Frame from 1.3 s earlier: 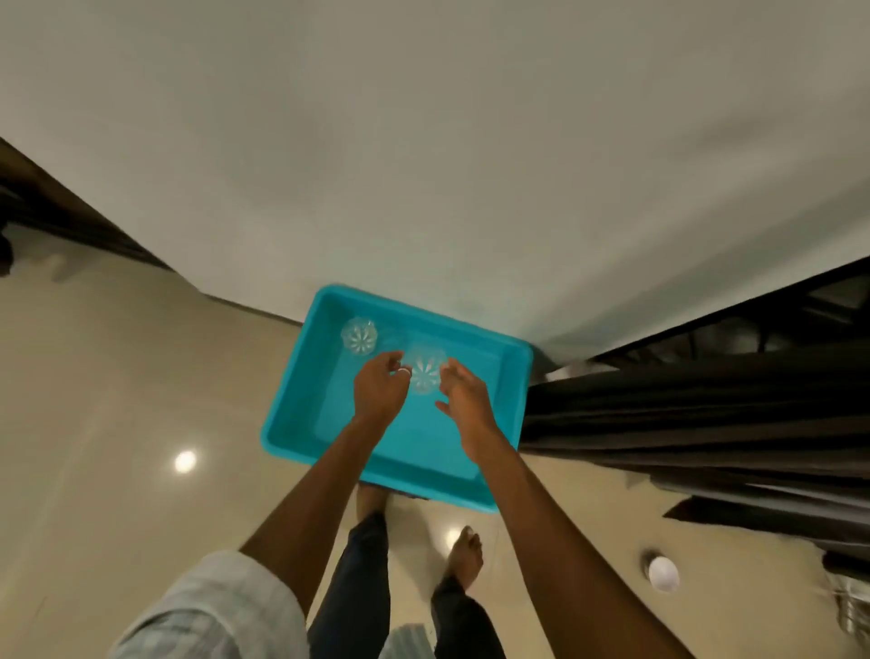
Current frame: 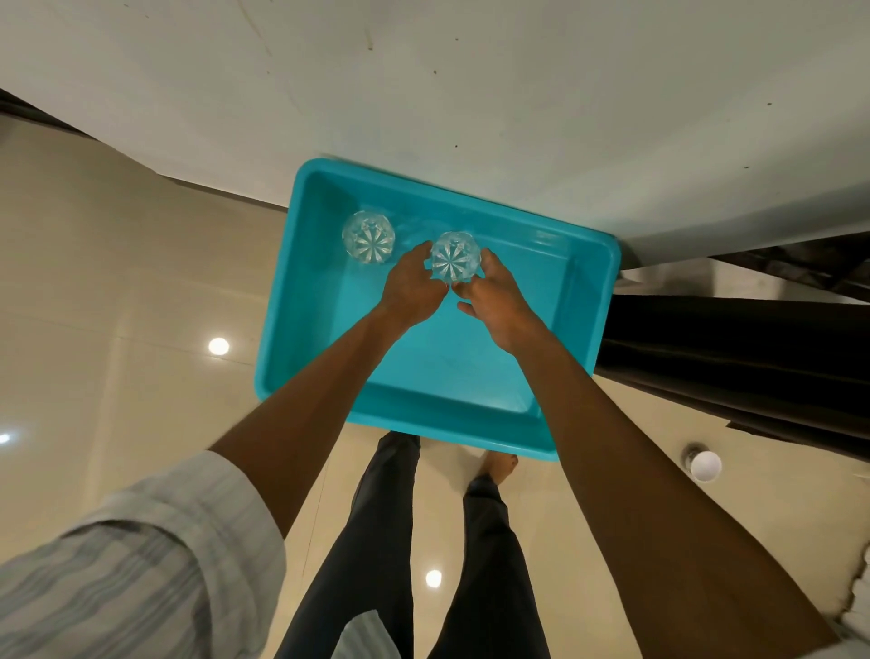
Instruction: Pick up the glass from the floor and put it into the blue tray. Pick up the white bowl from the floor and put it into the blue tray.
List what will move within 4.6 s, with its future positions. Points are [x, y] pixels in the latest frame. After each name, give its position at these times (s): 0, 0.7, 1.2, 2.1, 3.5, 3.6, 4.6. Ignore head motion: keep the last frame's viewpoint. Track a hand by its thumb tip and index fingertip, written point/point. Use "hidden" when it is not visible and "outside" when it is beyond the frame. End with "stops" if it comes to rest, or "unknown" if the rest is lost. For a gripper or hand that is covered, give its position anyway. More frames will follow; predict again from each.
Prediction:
left hand: [448, 281]/[446, 252] [496, 332]/[465, 311] [674, 495]/[630, 451] outside outside outside [708, 449]/[689, 451]
right hand: [455, 283]/[456, 256] [537, 338]/[532, 326] [723, 547]/[723, 530] outside outside outside [730, 468]/[721, 468]

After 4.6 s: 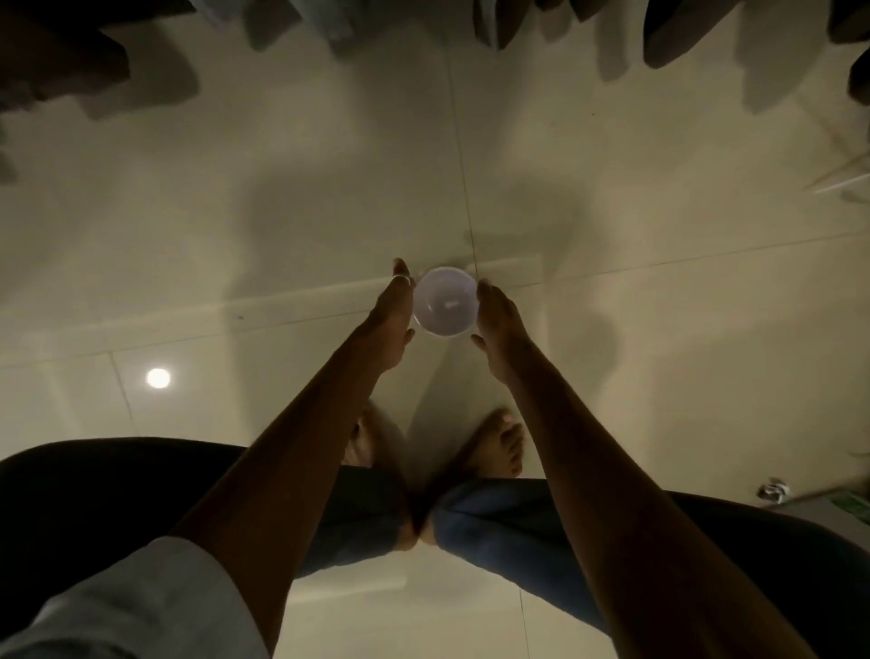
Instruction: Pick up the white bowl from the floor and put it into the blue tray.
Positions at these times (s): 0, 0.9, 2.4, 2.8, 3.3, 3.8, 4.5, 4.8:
small white bowl: [446, 300] [417, 622] hidden hidden hidden hidden hidden hidden

